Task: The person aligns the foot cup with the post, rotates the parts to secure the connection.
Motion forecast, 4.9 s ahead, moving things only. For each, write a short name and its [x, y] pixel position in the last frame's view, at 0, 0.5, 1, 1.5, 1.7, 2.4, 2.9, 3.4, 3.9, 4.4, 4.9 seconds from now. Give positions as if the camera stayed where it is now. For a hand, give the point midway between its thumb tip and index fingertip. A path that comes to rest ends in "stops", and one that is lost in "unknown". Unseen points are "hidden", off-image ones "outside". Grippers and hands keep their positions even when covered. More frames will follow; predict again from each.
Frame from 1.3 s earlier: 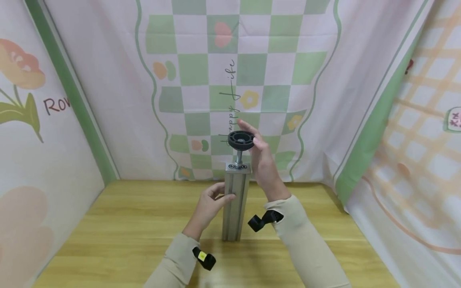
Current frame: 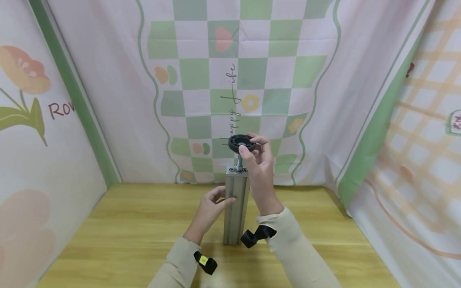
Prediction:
right hand: [255, 145] [251, 146] [258, 134] [257, 137] [259, 140] [254, 149] [254, 146] [258, 133] [257, 138] [259, 147] [254, 146]

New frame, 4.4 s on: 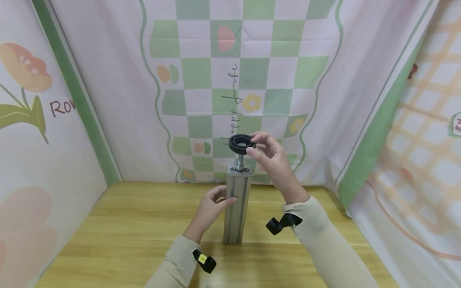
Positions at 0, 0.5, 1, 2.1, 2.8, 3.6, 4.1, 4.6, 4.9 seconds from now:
right hand: [260, 147] [256, 146] [256, 134] [251, 140] [251, 137] [255, 137] [255, 138] [256, 144] [255, 146]

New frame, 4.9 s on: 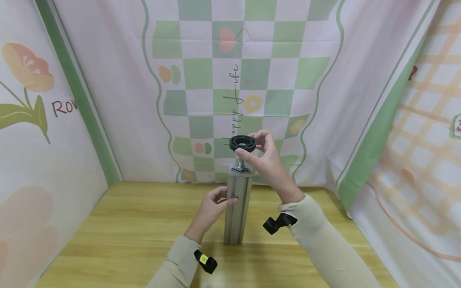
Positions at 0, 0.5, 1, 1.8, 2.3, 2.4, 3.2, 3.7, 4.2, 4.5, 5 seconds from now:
right hand: [256, 146] [253, 134] [256, 135] [251, 141] [249, 137] [253, 134] [257, 139] [256, 143] [255, 140] [260, 133] [259, 135]

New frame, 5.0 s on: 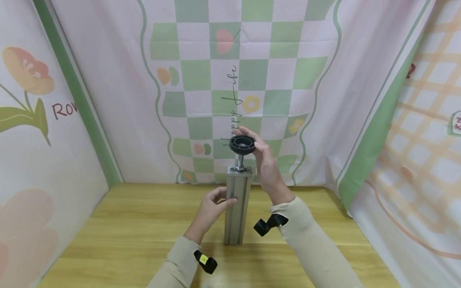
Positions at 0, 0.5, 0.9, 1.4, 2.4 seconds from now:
right hand: [257, 135] [258, 138] [257, 142] [253, 147] [256, 134]

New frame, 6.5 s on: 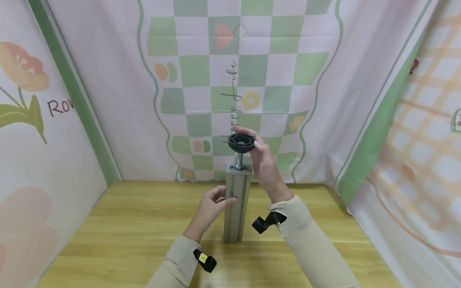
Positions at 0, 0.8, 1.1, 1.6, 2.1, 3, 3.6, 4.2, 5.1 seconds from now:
right hand: [255, 135] [257, 139] [257, 143] [252, 145] [259, 133] [259, 144] [250, 146] [257, 134] [256, 140]

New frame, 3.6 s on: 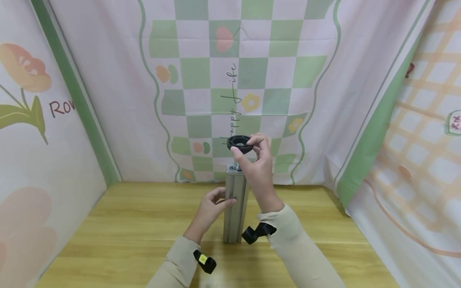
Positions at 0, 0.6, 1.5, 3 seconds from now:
right hand: [250, 147] [256, 135] stops

